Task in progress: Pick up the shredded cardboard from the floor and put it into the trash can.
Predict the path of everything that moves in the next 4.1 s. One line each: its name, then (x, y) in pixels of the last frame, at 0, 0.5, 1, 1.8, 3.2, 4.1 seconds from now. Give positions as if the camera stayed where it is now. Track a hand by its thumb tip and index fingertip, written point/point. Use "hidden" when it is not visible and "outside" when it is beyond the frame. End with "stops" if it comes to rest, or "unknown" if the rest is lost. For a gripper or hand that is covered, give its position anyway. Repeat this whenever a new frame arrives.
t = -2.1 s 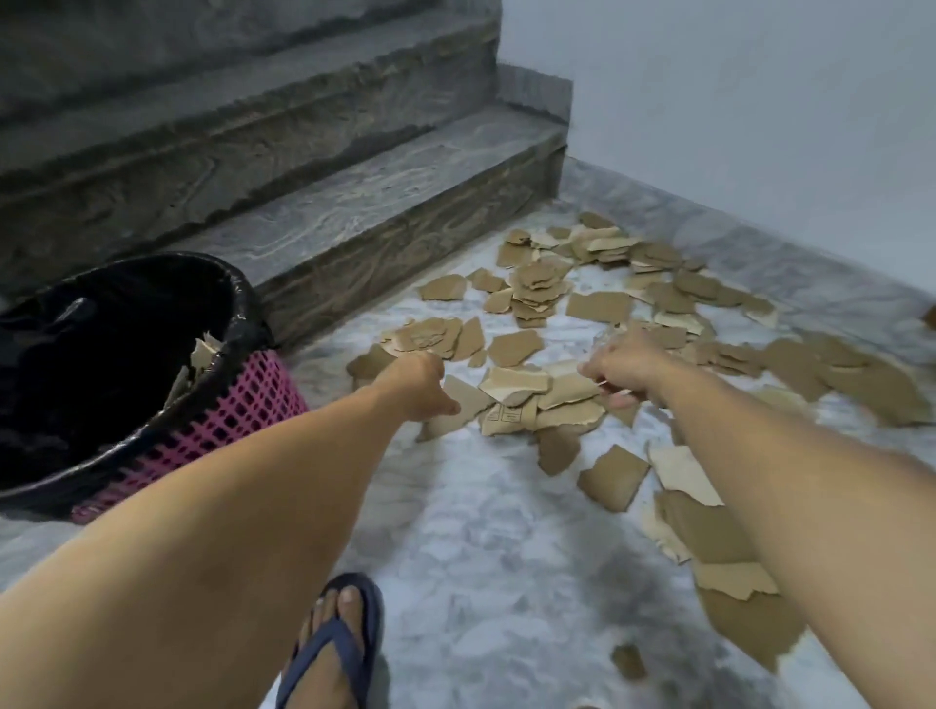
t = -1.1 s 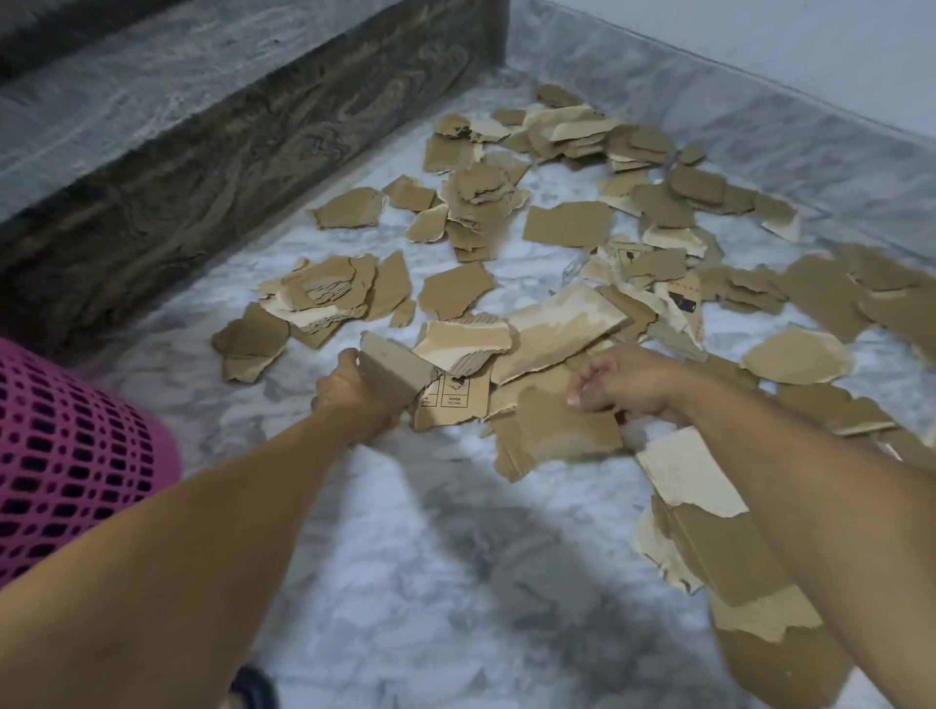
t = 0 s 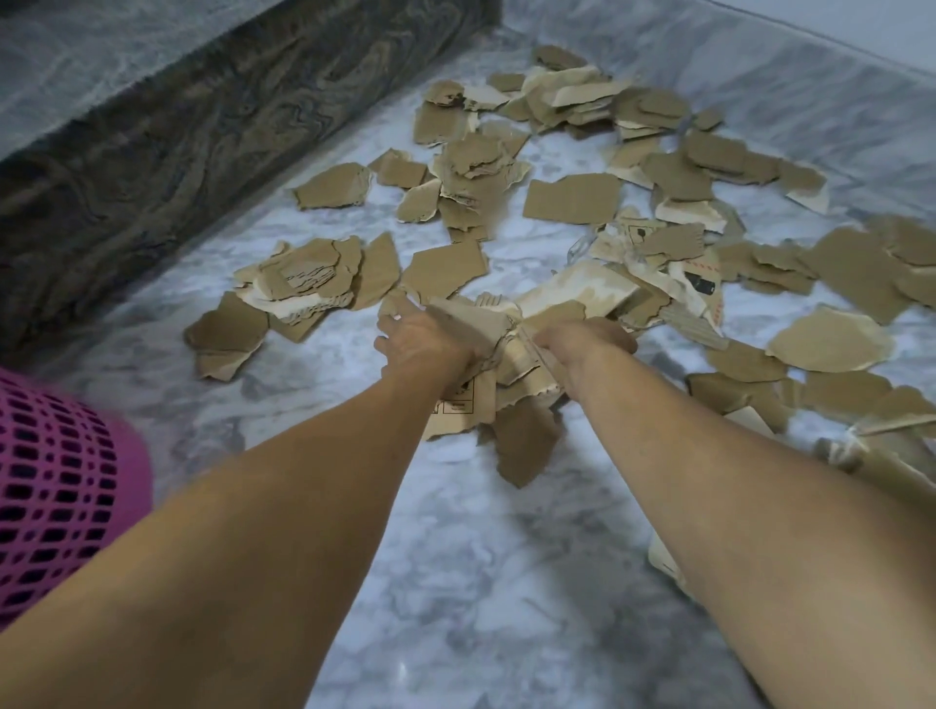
bunch of cardboard scraps with printed piece: (468, 351) (469, 379) (452, 380) (488, 412) (512, 412) (497, 423)
bunch of cardboard scraps with long pale strip: (559, 325) (558, 345) (607, 296) (636, 329) (617, 342) (626, 338)
left hand: (466, 344)/(408, 310) (481, 369)/(409, 333) (436, 363)/(426, 350) (483, 431)/(468, 331) (471, 411)/(507, 358) (499, 439)/(477, 377)
right hand: (533, 341)/(577, 347) (533, 373)/(543, 367) (599, 302)/(620, 302) (634, 336)/(657, 326) (614, 357)/(646, 340) (624, 354)/(651, 341)

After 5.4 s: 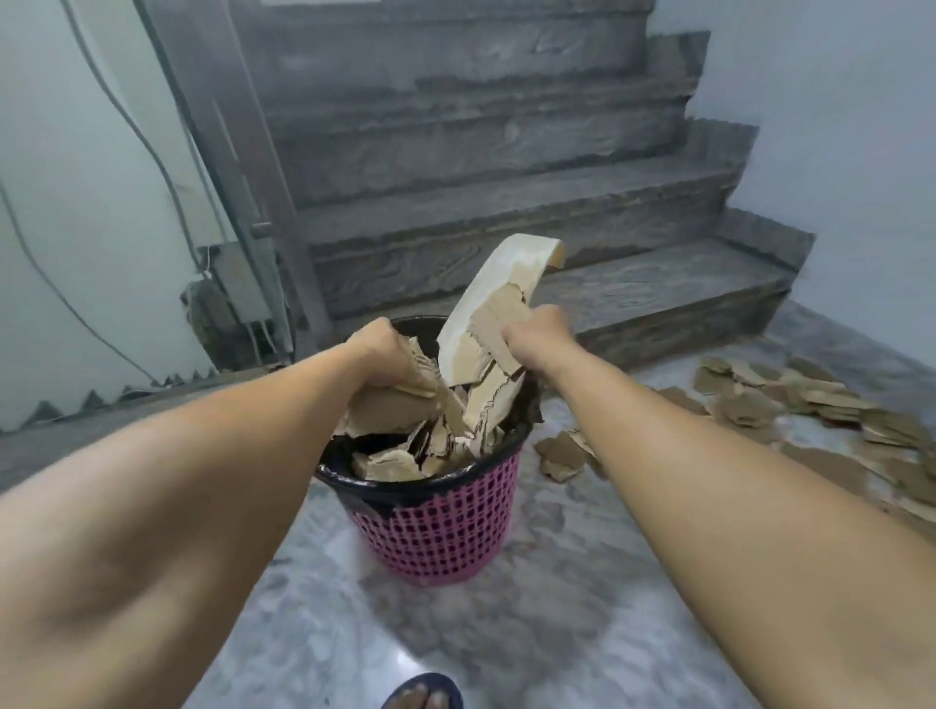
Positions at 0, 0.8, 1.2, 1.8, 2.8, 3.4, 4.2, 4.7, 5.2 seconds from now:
pink trash can with black liner: (429, 460) (450, 434) (469, 436) stops
bunch of cardboard scraps with printed piece: (398, 395) (409, 431) (409, 431) hidden hidden hidden hidden hidden hidden
bunch of cardboard scraps with long pale strip: (490, 329) (477, 388) stops
bunch of brown cardboard scraps: (563, 453) (563, 453) (563, 453) (563, 453) (593, 474) (602, 471) (620, 469) (623, 477) (651, 431)
stack of brown cardboard scraps: (749, 409) (749, 409) (749, 409) (749, 409) (738, 405) (737, 400) (711, 454) (728, 469) (817, 487)
left hand: (418, 376)/(393, 355) (399, 399)/(344, 368) (459, 391)/(410, 377) (683, 470)/(651, 451) (629, 429)/(557, 429) (631, 432)/(585, 429) (665, 443)/(637, 436) (663, 455)/(641, 445) (692, 426)/(666, 412)
right hand: (508, 332)/(517, 330) (534, 416)/(535, 409) (572, 396)/(583, 413) (869, 523)/(875, 534) (733, 416)/(759, 426) (719, 420)/(735, 425) (707, 469)/(738, 453) (732, 475)/(745, 470) (828, 486)/(830, 477)

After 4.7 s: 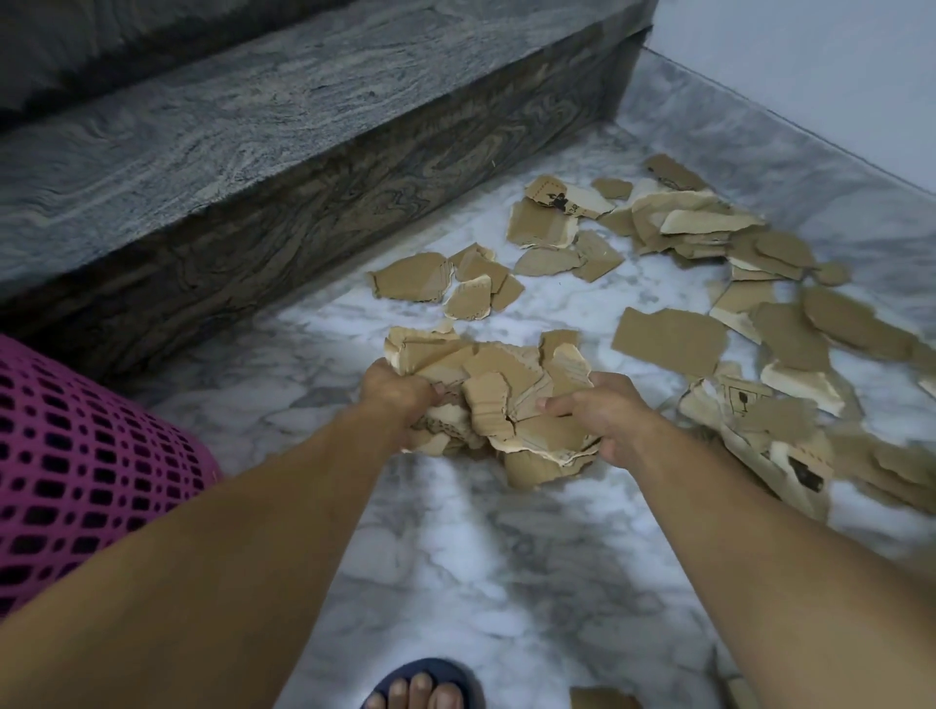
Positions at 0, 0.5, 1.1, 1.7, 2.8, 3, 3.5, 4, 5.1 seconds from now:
bunch of brown cardboard scraps: (436, 387) (435, 343) outside outside hidden hidden hidden hidden hidden
stack of brown cardboard scraps: (529, 409) (640, 466) hidden outside hidden hidden hidden hidden hidden
bunch of large cardboard scraps with white piece: (775, 682) (775, 682) (775, 682) (775, 682) (775, 682) (775, 682) outside outside outside
left hand: (444, 390)/(416, 374) (422, 393)/(380, 364) unknown
right hand: (539, 410)/(562, 393) (662, 500)/(675, 412) unknown

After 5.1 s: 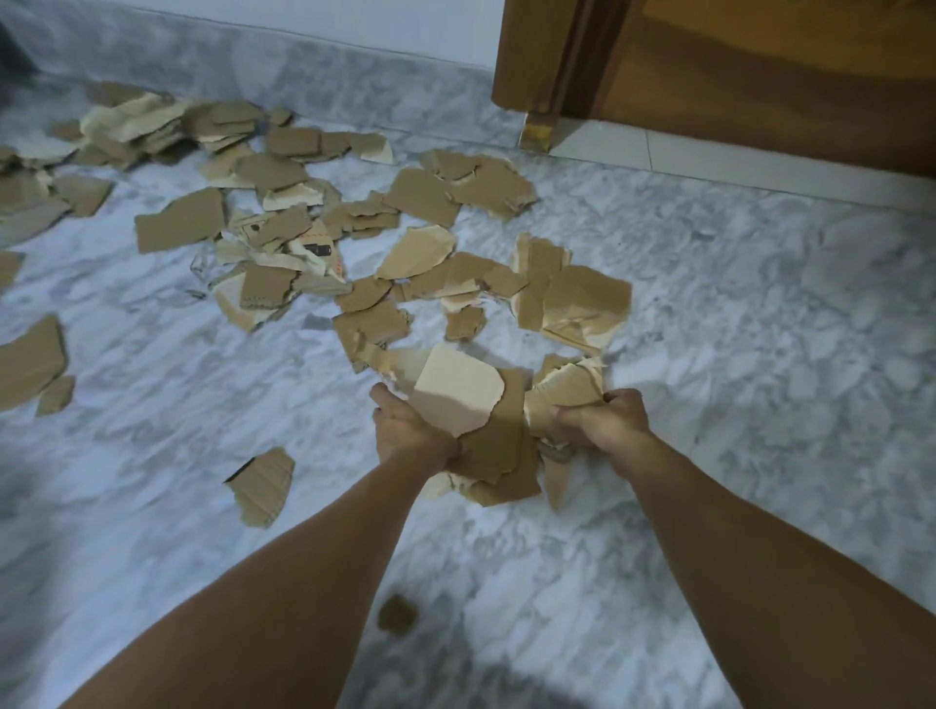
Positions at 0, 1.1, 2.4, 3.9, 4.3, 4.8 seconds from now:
bunch of large cardboard scraps with white piece: (471, 417) outside hidden hidden hidden hidden
bunch of tan cardboard scraps: (565, 402) (249, 254) hidden hidden hidden hidden
left hand: (468, 445)/(404, 394) outside unknown
right hand: (547, 406)/(588, 403) (223, 278)/(270, 243) unknown

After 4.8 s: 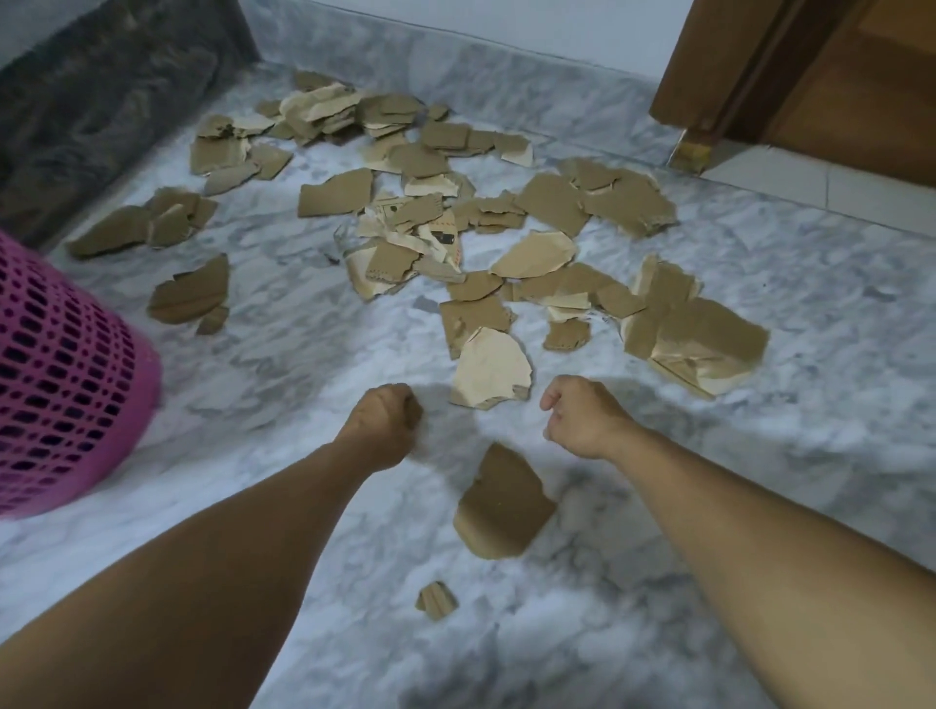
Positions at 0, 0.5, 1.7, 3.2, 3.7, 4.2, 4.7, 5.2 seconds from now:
bunch of cardboard scraps with cream piece: (490, 368) (503, 364) (495, 350) (460, 317) (41, 185) outside outside outside
bunch of cardboard scraps with rounded brown piece: (503, 504) (506, 503) (659, 342) (617, 317) (263, 132) hidden outside outside
left hand: (408, 412)/(412, 413) (513, 381)/(462, 316) (513, 376)/(474, 294) (463, 325)/(450, 303) (90, 216)/(55, 174) outside outside outside
right hand: (557, 427)/(544, 410) (494, 504)/(514, 444) (644, 356)/(704, 316) (614, 332)/(635, 307) (342, 144)/(404, 79) outside outside outside

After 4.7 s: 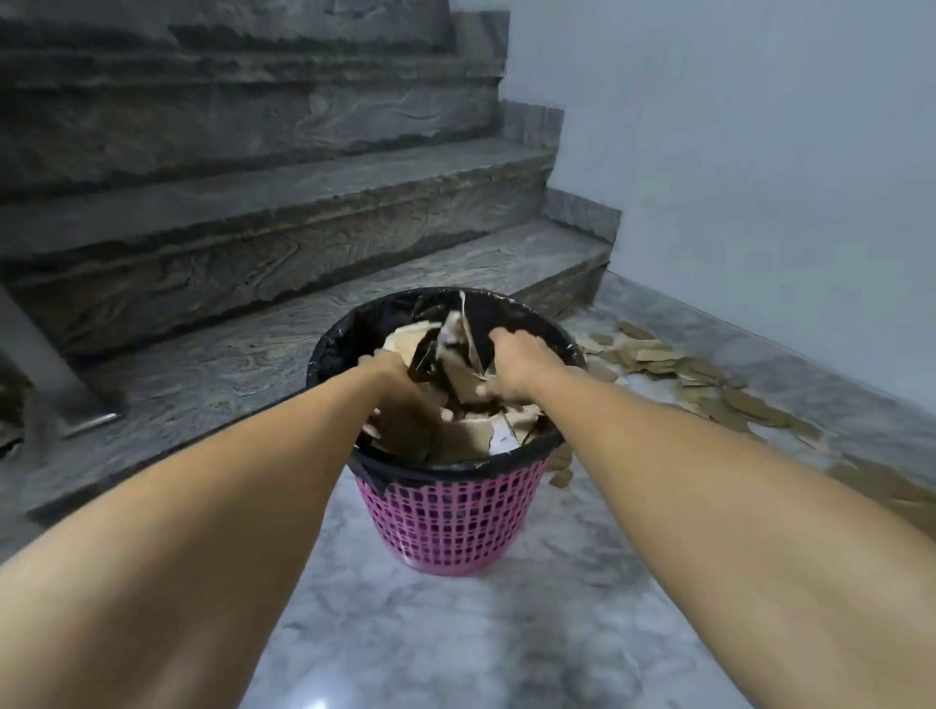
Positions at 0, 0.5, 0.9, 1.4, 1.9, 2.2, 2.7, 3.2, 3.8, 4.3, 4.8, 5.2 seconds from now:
bunch of cardboard scraps with cream piece: (409, 387) (430, 403) hidden hidden hidden hidden hidden hidden hidden hidden hidden hidden
bunch of cardboard scraps with rounded brown piece: (468, 365) (498, 402) hidden hidden hidden hidden hidden hidden hidden hidden hidden hidden
small brown cardboard scrap: outside outside outside outside outside hidden hidden hidden (832, 575) stops
bunch of cardboard scraps with pale oval piece: hidden hidden (869, 575) (869, 575) (869, 575) (869, 575) (856, 571) (879, 553) (928, 501) (917, 511) (911, 510) (898, 504)
bunch of brown and cream cardboard scraps: (705, 492) (705, 492) (705, 492) (705, 492) (705, 492) (705, 492) (705, 492) (705, 492) (698, 497) (702, 504) (722, 503) (781, 492)
left hand: (456, 417)/(401, 377) (477, 367)/(456, 359) (722, 418)/(702, 396) (744, 676)/(730, 595) (752, 688)/(737, 576) (748, 680)/(730, 563) (744, 677)/(732, 561) (770, 620)/(728, 559) (731, 485)/(670, 464) (737, 496)/(660, 462) (745, 499)/(708, 484) (801, 488)/(775, 474)
right hand: (480, 388)/(494, 345) (592, 351)/(581, 344) (795, 524)/(805, 518) outside outside (846, 620)/(847, 620) (833, 574)/(880, 535) (855, 548)/(877, 531) (906, 483)/outside (888, 492)/(917, 491) (876, 495)/(870, 486) (861, 487)/(882, 484)

